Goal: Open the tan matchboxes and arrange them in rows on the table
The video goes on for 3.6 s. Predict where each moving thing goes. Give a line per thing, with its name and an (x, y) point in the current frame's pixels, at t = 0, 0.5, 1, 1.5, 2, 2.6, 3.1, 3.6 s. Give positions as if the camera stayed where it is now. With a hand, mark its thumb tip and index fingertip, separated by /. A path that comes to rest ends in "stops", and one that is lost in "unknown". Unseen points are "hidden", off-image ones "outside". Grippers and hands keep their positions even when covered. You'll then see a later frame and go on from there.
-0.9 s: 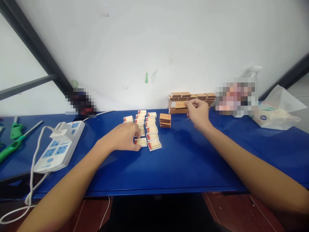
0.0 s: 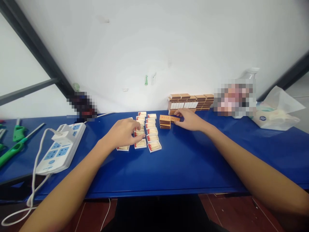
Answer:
tan matchbox: (175, 119) (187, 106) (200, 96) (200, 94) (201, 94) (201, 94) (201, 94) hidden
tan matchbox: (165, 119) (165, 119) (165, 119) (165, 119) (165, 119) (165, 119) (165, 119) (191, 95)
right hand: (174, 121)/(175, 118) (186, 110)/(187, 105) (203, 95)/(199, 96) (207, 98)/(202, 96) (209, 96)/(208, 88) (208, 98)/(201, 95) (166, 123)/(163, 114) (187, 102)/(188, 94)

